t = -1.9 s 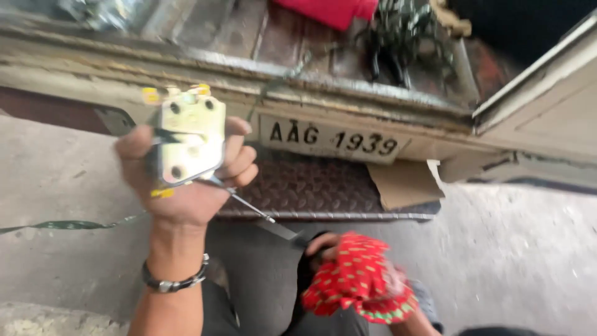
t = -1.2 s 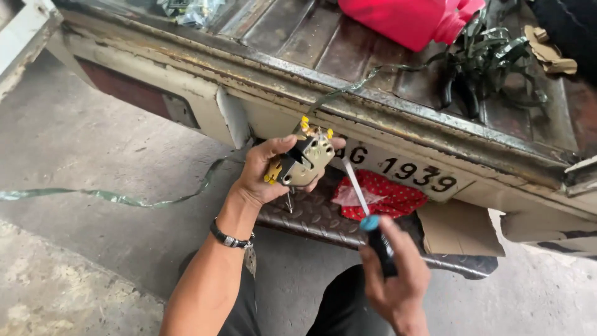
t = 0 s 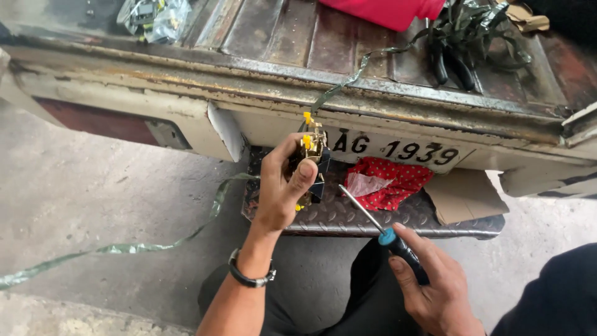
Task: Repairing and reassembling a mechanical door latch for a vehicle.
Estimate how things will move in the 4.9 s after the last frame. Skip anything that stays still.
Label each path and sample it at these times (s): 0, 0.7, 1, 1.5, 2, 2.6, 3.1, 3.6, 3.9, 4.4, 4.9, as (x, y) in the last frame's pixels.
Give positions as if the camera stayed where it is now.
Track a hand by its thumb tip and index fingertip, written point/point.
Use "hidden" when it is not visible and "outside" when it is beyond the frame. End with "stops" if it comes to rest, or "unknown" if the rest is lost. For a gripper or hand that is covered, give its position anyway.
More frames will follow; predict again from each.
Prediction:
brass door latch with rod: (312, 163) (297, 163) (302, 176) (304, 183) (306, 184) (291, 176) (289, 188) (309, 185) (320, 183) (323, 203) (329, 220)
blue and black screwdriver: (389, 239) (391, 251) (407, 241) (346, 254) (345, 280) (378, 278) (383, 282) (370, 259) (379, 248) (376, 257) (398, 249)
left hand: (314, 175)/(330, 154) (271, 150)/(307, 130) (263, 143)/(327, 145) (269, 150)/(326, 154) (271, 141)/(328, 155) (262, 127)/(314, 167) (275, 141)/(326, 183) (284, 140)/(317, 153) (285, 138)/(326, 159) (298, 158)/(346, 179) (355, 183)/(350, 211)
right hand: (394, 258)/(401, 226) (389, 265)/(400, 230) (379, 245)/(388, 223) (322, 257)/(320, 258) (322, 278)/(330, 291) (343, 271)/(345, 263) (346, 271)/(344, 254) (351, 256)/(342, 242) (359, 250)/(349, 241) (361, 262)/(348, 259) (394, 252)/(400, 217)

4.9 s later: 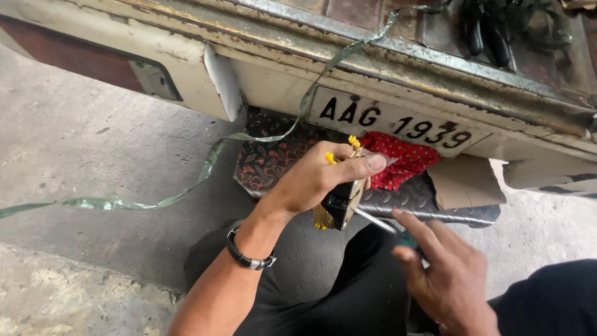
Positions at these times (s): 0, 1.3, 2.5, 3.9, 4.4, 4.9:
brass door latch with rod: (340, 199) (332, 181) (327, 196) (305, 194) (304, 193) (312, 190)
blue and black screwdriver: (403, 239) (376, 247) (376, 259) (384, 244) (385, 243) (428, 323)
left hand: (377, 162)/(363, 192) (339, 148)/(363, 176) (316, 178)/(354, 195) (238, 149)/(344, 193) (262, 136)/(341, 189) (277, 129)/(346, 184)
right hand: (398, 242)/(410, 206) (352, 242)/(348, 221) (349, 252)/(342, 229) (372, 265)/(388, 236) (381, 269)/(396, 238) (375, 235)/(345, 200)

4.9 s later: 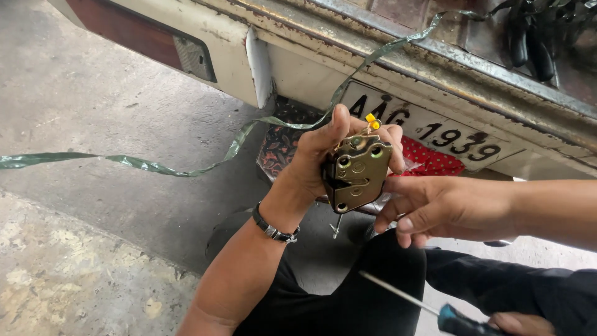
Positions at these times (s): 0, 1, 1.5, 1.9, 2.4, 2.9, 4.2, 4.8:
brass door latch with rod: (357, 174) (350, 168) (351, 159) (350, 175) (353, 187) (358, 181) (370, 187) (371, 193)
blue and black screwdriver: (448, 317) (479, 290) (433, 264) (436, 265) (393, 240) (391, 226) (487, 297) (452, 303)
left hand: (334, 109)/(390, 173) (326, 98)/(384, 155) (320, 93)/(380, 136) (318, 108)/(374, 147) (337, 116)/(381, 153) (338, 114)/(378, 154) (355, 126)/(400, 169) (358, 137)/(396, 179)
right hand: (403, 228)/(371, 193) (501, 292)/(494, 285) (430, 248)/(455, 227) (441, 255)/(460, 234) (344, 227)/(391, 185) (365, 207)/(381, 180) (489, 272)/(485, 264) unknown

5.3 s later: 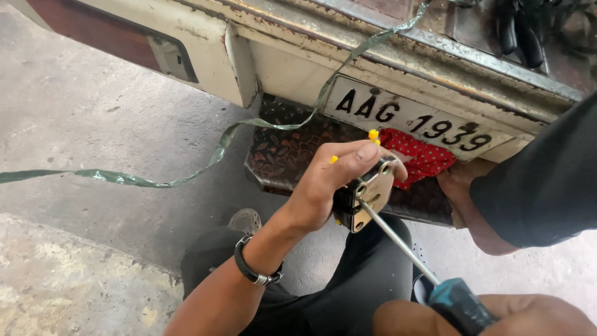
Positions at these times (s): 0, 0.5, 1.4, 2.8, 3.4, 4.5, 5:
brass door latch with rod: (367, 194) (371, 200) (368, 195) (344, 182) (337, 173) (346, 177) (346, 177)
blue and black screwdriver: (448, 295) (429, 284) (438, 234) (397, 138) (427, 214) (298, 196) (291, 216)
small clear plastic bag: (407, 157) (407, 157) (407, 157) (407, 157) (407, 157) (424, 139) (425, 151)
left hand: (361, 146)/(398, 171) (380, 148)/(400, 186) (374, 140)/(394, 175) (337, 142)/(352, 159) (344, 137)/(352, 155) (379, 157)/(362, 148) (382, 163)/(389, 161)
right hand: (540, 309)/(529, 300) (478, 312)/(465, 314) outside/(549, 334) (384, 149)/(451, 82) (389, 201)/(395, 199) (282, 190)/(279, 191) (285, 220)/(302, 194)

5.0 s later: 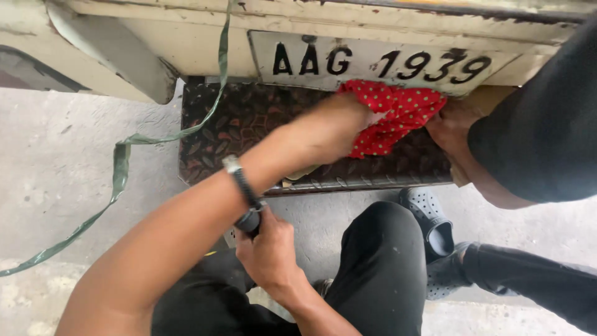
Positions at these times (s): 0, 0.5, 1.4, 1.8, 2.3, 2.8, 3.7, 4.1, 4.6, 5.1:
brass door latch with rod: (298, 174) (298, 174) (298, 174) (291, 164) stops
blue and black screwdriver: (248, 222) (366, 227) (344, 121) (344, 124) (353, 126) (363, 123) (357, 128) (348, 125) (354, 119) (366, 121)
small clear plastic bag: (375, 118) (374, 115) (314, 119) stops
left hand: (347, 130)/(356, 125) (338, 133)/(363, 129) (292, 205)/(268, 140) (240, 182)/(248, 145) (242, 166)/(247, 158) (296, 141)/(311, 120) (306, 145)/(312, 136) (309, 148)/(308, 140) (307, 147)/(312, 136) (293, 148)/(304, 136)
right hand: (243, 228)/(255, 193) (331, 249)/(336, 225) (315, 137)/(343, 100) (314, 141)/(338, 111) (325, 136)/(352, 111) (328, 132)/(357, 107) (312, 146)/(331, 93) (312, 145)/(328, 101) (305, 139)/(333, 85) (313, 140)/(339, 87)

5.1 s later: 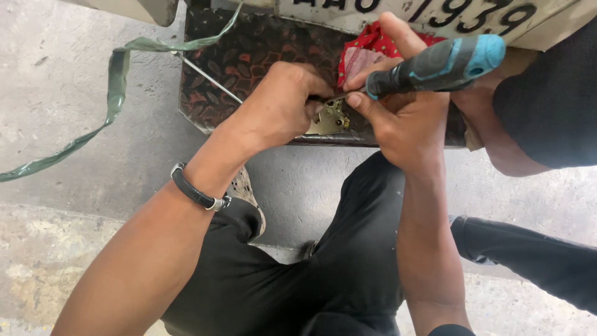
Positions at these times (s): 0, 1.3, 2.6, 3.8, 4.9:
blue and black screwdriver: (415, 74) (383, 62) stops
left hand: (319, 106)/(333, 92) (313, 99)/(323, 76) (279, 117)/(291, 102) (296, 137)/(290, 105) (289, 127)/(288, 104)
right hand: (347, 95)/(392, 27) (393, 94)/(400, 71) (337, 103)/(323, 94) (383, 78)/(381, 69) (322, 150)/(319, 102)

